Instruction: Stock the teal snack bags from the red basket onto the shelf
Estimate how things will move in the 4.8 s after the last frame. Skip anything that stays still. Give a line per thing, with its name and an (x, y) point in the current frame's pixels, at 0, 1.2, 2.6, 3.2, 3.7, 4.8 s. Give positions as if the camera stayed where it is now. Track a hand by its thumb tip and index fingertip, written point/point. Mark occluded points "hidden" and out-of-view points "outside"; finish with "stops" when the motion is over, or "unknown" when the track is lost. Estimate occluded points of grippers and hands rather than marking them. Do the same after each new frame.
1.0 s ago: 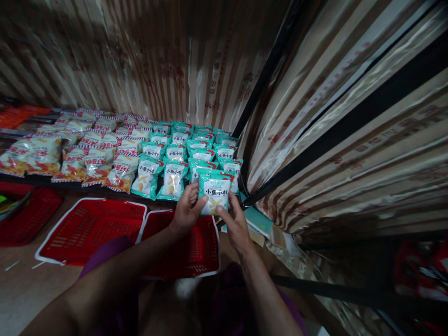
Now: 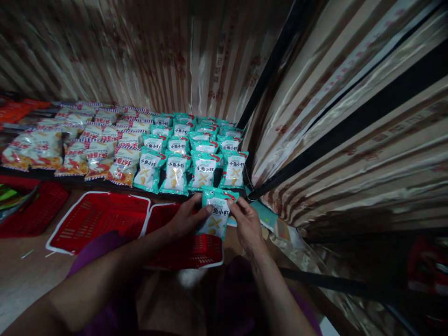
teal snack bag: (216, 213) (222, 201) (240, 177) (235, 181) (237, 182) (233, 182)
left hand: (211, 208)/(213, 200) (212, 212)/(211, 203) (223, 196)/(218, 183) (224, 203)/(222, 187) (224, 205)/(222, 186) (218, 200)/(219, 187)
right hand: (228, 200)/(227, 201) (241, 189)/(240, 193) (241, 201)/(250, 195) (240, 204)/(246, 197) (246, 203)/(250, 198) (238, 201)/(245, 188)

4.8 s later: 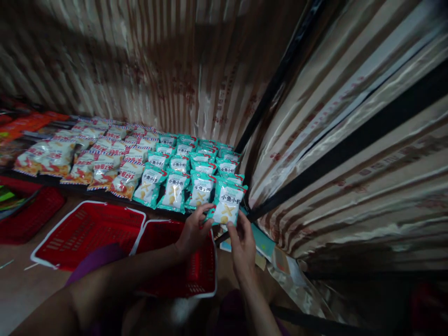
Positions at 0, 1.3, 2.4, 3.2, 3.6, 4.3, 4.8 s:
teal snack bag: (228, 204) (235, 198) (234, 200) (233, 199) stops
left hand: (213, 221)/(214, 208) (222, 216)/(224, 206) (220, 219)/(223, 206) (223, 220)/(226, 204) (219, 221)/(224, 203) (224, 217)/(220, 197) (226, 213)/(221, 194)
right hand: (232, 224)/(239, 212) (228, 211)/(247, 198) (227, 208)/(240, 196) (228, 207)/(243, 196) (233, 203)/(248, 195) (233, 182)/(250, 182) (235, 181)/(247, 180)

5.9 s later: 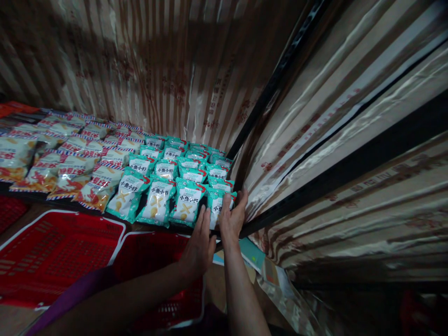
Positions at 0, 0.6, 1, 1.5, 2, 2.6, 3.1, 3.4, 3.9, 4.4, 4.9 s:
teal snack bag: (219, 207) (216, 210) (216, 208) (214, 209) (208, 211) (211, 204) (221, 210) (220, 213) (220, 213) (219, 211) (220, 208)
left hand: (212, 238)/(209, 211) (206, 244)/(211, 217) (206, 242)/(211, 216) (203, 244)/(208, 217) (200, 242)/(206, 219) (196, 249)/(206, 225) (205, 241)/(214, 217) (202, 243)/(210, 219) (200, 258)/(211, 232) (202, 252)/(212, 228) (203, 248)/(212, 225)
right hand: (229, 196)/(245, 191) (227, 201)/(235, 189) (217, 203)/(230, 190) (213, 206)/(227, 192) (210, 207)/(219, 189) (210, 208)/(221, 194) (216, 214)/(234, 201) (215, 214)/(233, 204) (220, 212)/(238, 202) (214, 211)/(236, 203) (215, 209)/(237, 201)

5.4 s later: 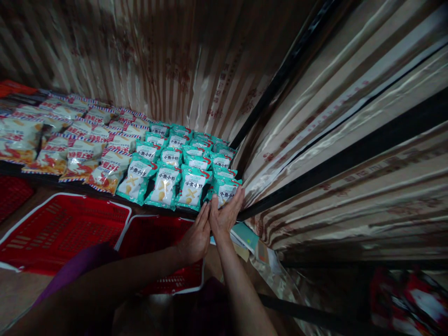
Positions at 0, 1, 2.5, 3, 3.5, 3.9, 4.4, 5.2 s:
left hand: (208, 231)/(217, 211) (205, 236)/(215, 212) (178, 223)/(191, 209) (154, 215)/(162, 199) (154, 206)/(158, 188) (155, 203)/(158, 186) stops
right hand: (216, 196)/(239, 187) (214, 198)/(231, 185) (189, 209)/(195, 193) (166, 211)/(167, 194) (163, 205)/(164, 188) (164, 202)/(167, 185) (163, 200)/(168, 182) (161, 203)/(164, 187)

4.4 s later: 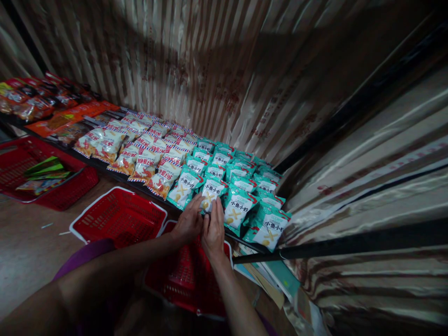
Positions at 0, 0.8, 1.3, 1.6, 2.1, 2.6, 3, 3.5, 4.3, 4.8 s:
left hand: (199, 215)/(206, 197) (200, 217)/(204, 199) (200, 215)/(204, 197) (200, 217)/(205, 198) (200, 224)/(207, 207) (182, 209)/(188, 190) (158, 181)/(161, 165) (158, 180)/(161, 170) (159, 176)/(162, 164) (159, 178)/(164, 165)
right hand: (209, 217)/(216, 200) (206, 219)/(213, 205) (206, 217)/(214, 204) (206, 218)/(214, 204) (202, 226)/(209, 210) (204, 253)/(207, 231) (163, 194)/(172, 184) (163, 175)/(169, 171) (162, 173)/(173, 168) (162, 175)/(173, 170)

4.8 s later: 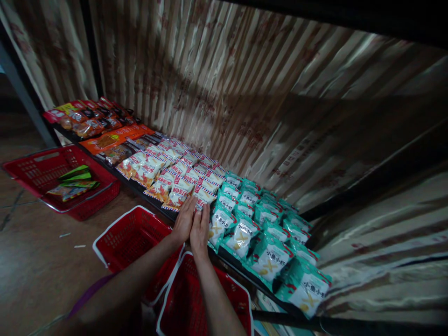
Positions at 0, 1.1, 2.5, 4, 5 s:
left hand: (192, 212)/(196, 199) (189, 217)/(192, 203) (198, 215)/(197, 200) (194, 217)/(194, 202) (216, 242)/(219, 225)
right hand: (199, 211)/(204, 204) (194, 229)/(198, 214) (210, 232)/(222, 220) (206, 237)/(215, 223) (216, 246)/(230, 233)

